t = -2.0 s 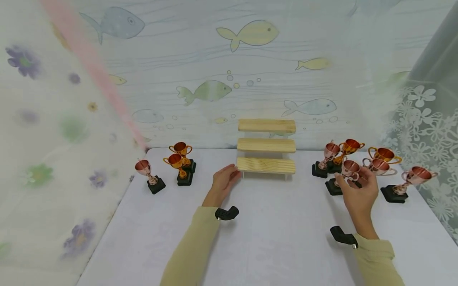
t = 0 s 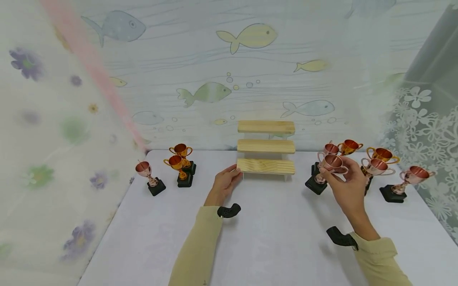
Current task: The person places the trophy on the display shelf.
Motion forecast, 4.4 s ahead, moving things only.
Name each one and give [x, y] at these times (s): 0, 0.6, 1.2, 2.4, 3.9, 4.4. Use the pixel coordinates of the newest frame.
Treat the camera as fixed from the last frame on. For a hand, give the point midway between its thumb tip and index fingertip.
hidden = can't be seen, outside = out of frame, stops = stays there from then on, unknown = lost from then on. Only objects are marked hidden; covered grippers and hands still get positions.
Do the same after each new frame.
rose-gold trophy with black base: [324, 174] [307, 161] [291, 147] [263, 117] [249, 111] [248, 111]
right hand: [327, 163] [307, 150] [292, 136] [262, 106] [246, 99] [246, 100]

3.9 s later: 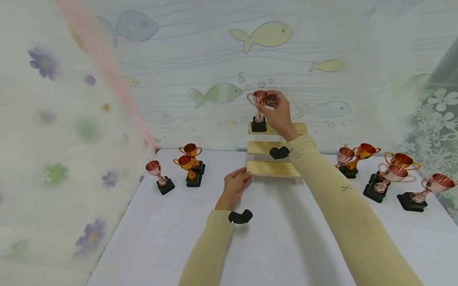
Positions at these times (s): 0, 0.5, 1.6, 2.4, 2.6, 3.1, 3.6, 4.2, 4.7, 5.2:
right hand: [258, 99] [258, 100] [337, 121] [348, 155] [344, 158] [340, 157] [340, 155] [340, 153] [338, 154] [333, 156]

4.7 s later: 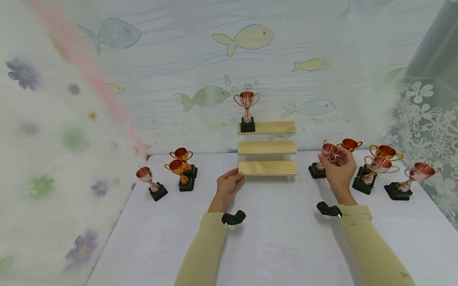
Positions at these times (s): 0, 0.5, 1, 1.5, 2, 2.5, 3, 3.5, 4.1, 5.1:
rose-gold trophy with black base: [323, 161] [319, 163] [316, 167] [309, 167] [306, 167] [306, 165] [296, 156] [286, 140] [278, 116] [269, 112]
right hand: [325, 150] [321, 152] [318, 156] [312, 156] [307, 156] [307, 154] [298, 144] [288, 128] [279, 104] [269, 100]

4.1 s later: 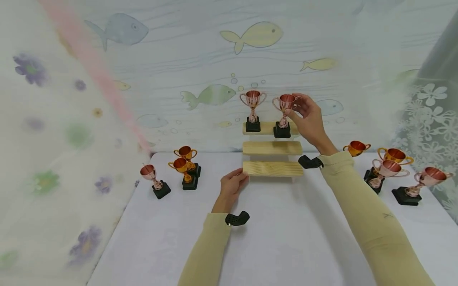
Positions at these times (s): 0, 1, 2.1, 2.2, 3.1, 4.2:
rose-gold trophy with black base: [284, 116] [275, 111] stops
right hand: [286, 104] [276, 100] [289, 109] [295, 111] [371, 141] [386, 164]

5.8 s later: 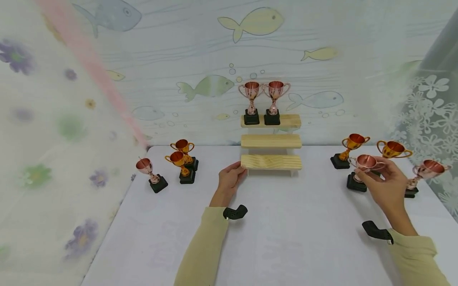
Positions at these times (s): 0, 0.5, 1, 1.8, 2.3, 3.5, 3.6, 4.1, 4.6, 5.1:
rose-gold trophy with black base: [361, 173] [345, 172] [325, 160] [309, 140] [307, 123] [297, 104] stops
right hand: [362, 165] [344, 165] [326, 151] [310, 131] [308, 113] [296, 93] [295, 93] [294, 95] [309, 100] [347, 114]

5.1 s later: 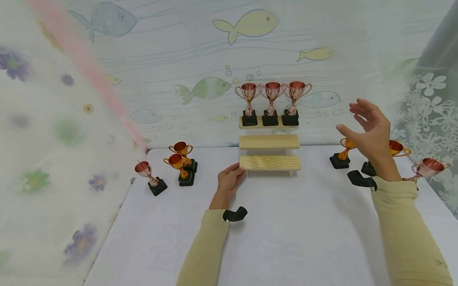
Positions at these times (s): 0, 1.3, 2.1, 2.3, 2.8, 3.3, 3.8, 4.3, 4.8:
gold trophy with black base: [346, 152] [346, 152] [345, 154] [343, 157] [336, 163] [326, 164] [315, 160] [295, 155] [269, 142]
right hand: [344, 113] [352, 136] [343, 144] [341, 145] [337, 150] [327, 153] [316, 151] [295, 145] [270, 131]

